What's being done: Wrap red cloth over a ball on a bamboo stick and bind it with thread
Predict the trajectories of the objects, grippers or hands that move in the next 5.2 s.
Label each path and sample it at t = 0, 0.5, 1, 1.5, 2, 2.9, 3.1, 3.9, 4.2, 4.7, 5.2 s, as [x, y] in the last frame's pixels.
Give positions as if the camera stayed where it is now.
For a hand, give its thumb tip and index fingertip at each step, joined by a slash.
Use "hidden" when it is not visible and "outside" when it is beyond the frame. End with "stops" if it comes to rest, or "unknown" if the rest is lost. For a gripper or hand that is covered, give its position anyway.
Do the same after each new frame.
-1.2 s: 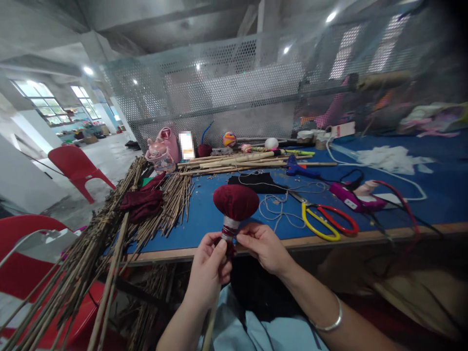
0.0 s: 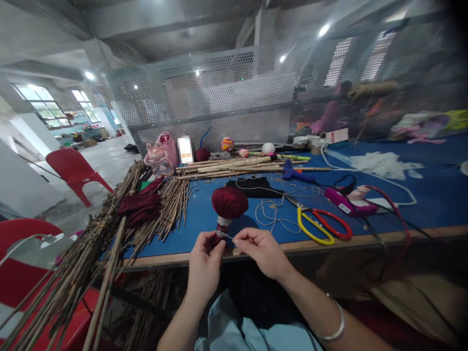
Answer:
red cloth-covered ball on bamboo stick: [224, 220] [232, 234] [232, 218] [225, 223] [230, 224] [236, 222] [237, 222] [237, 232] [234, 234] [225, 231] [234, 244]
thin grey thread: [271, 214] [278, 215] [277, 218] [276, 217] [275, 218] [272, 217] [273, 216] [279, 221] [280, 227] stops
left hand: [224, 241]/[220, 236] [225, 250]/[228, 251] [232, 239]/[227, 228] [225, 238]/[222, 234] [220, 233]/[224, 229] [233, 246]/[232, 240] [234, 246]/[233, 240] [234, 252]/[228, 247] [232, 252]/[228, 241] [222, 249]/[222, 248] [223, 247]/[235, 262]
right hand: [233, 240]/[233, 244] [235, 243]/[232, 237] [227, 232]/[222, 227] [233, 231]/[237, 233] [232, 236]/[227, 230] [238, 242]/[233, 243] [240, 242]/[237, 243] [237, 247]/[231, 239] [228, 251]/[227, 245] [240, 256]/[244, 260] [233, 254]/[229, 251]

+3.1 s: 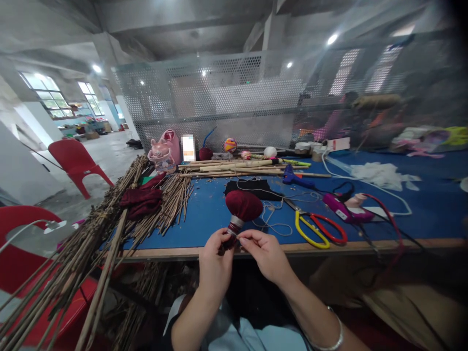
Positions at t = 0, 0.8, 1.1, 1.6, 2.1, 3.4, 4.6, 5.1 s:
red cloth-covered ball on bamboo stick: [237, 220] [237, 229] [234, 230] [225, 227] [233, 240] [190, 232] [206, 230] [224, 228]
thin grey thread: [272, 216] [278, 221] [279, 226] [276, 225] [277, 228] [287, 217] [241, 269] [257, 278]
left hand: [232, 243]/[232, 237] [233, 247]/[227, 243] [231, 247]/[227, 238] [222, 244]/[222, 244] [222, 242]/[233, 258] [190, 236]/[199, 239] [206, 232]/[212, 237] [227, 233]/[227, 246]
right hand: [239, 239]/[235, 240] [236, 243]/[230, 236] [228, 245]/[226, 240] [239, 251]/[242, 256] [232, 249]/[228, 247] [298, 253]/[293, 250] [311, 291]/[304, 280] [236, 247]/[244, 260]

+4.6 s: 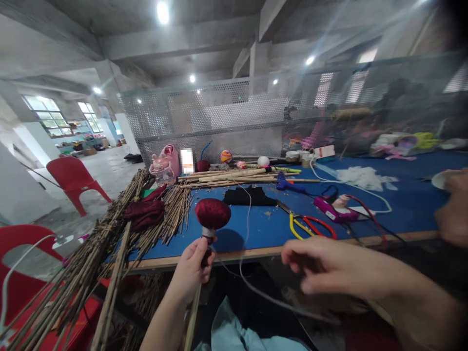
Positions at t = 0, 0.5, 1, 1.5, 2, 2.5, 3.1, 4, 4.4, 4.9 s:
red cloth-covered ball on bamboo stick: [208, 235] [224, 232] [231, 236] [232, 234] [234, 228] [234, 231] [225, 224] [227, 225] [234, 231] [234, 224]
thin grey thread: [242, 268] [257, 275] [259, 279] [266, 285] [266, 285] [265, 289] [273, 282] [269, 281] [273, 281] [267, 279]
left hand: [208, 237]/[214, 242] [227, 236]/[228, 249] [231, 248]/[229, 247] [226, 238]/[235, 248] [228, 253]/[233, 270] [226, 258]/[225, 265] [225, 235]/[223, 235] [229, 235]/[223, 235] [231, 235]/[234, 244] [233, 240]/[229, 240]
right hand: [303, 281]/[296, 273] [236, 248]/[244, 260] [235, 242]/[248, 254] [233, 237]/[228, 238] [233, 228]/[229, 230] [233, 231]/[229, 227] [234, 235]/[240, 240] [236, 235]/[243, 239] [237, 235]/[232, 235] [234, 234]/[236, 235]

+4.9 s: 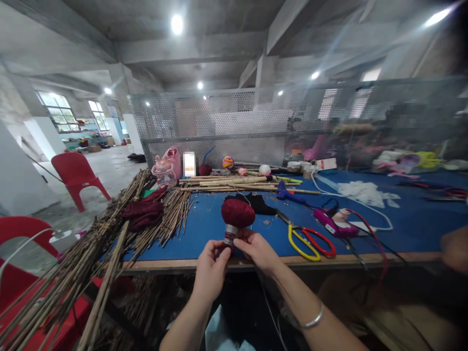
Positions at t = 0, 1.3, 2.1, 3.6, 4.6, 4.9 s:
red cloth-covered ball on bamboo stick: [232, 230] [227, 229] [232, 238] [224, 214] [229, 217] [226, 218]
thin grey thread: [263, 289] [264, 288] [273, 300] [258, 261] [257, 262] [256, 267]
left hand: [230, 246]/[226, 246] [226, 242]/[222, 242] [223, 241]/[232, 251] [223, 219]/[221, 225] [230, 223]/[227, 227] [226, 222]/[224, 228]
right hand: [232, 240]/[234, 241] [232, 244]/[233, 247] [234, 244]/[229, 245] [229, 222]/[235, 227] [230, 222]/[229, 223] [234, 221]/[239, 224]

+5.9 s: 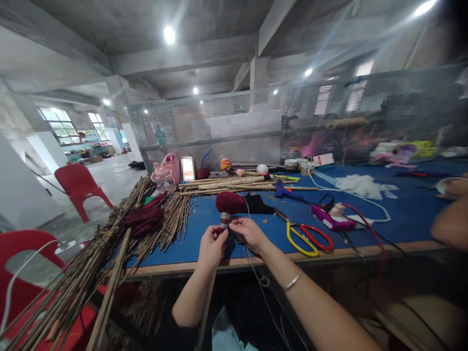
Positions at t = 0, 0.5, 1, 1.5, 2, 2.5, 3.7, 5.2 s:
thin grey thread: [255, 270] [254, 272] [254, 274] [252, 272] [252, 272] [249, 271] [249, 269] [247, 264]

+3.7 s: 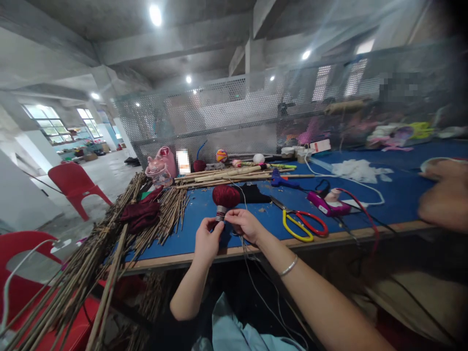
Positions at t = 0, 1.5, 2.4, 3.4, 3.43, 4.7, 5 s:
left hand: [224, 221]/[219, 220] [224, 223]/[218, 218] [224, 225]/[218, 219] [213, 217]/[214, 226] [213, 217]/[214, 226] [226, 227]/[218, 220] [222, 224]/[216, 220]
right hand: [225, 216]/[228, 219] [223, 218]/[230, 219] [224, 219]/[228, 221] [221, 221]/[226, 222] [221, 221]/[226, 222] [219, 221]/[216, 217] [222, 220]/[228, 222]

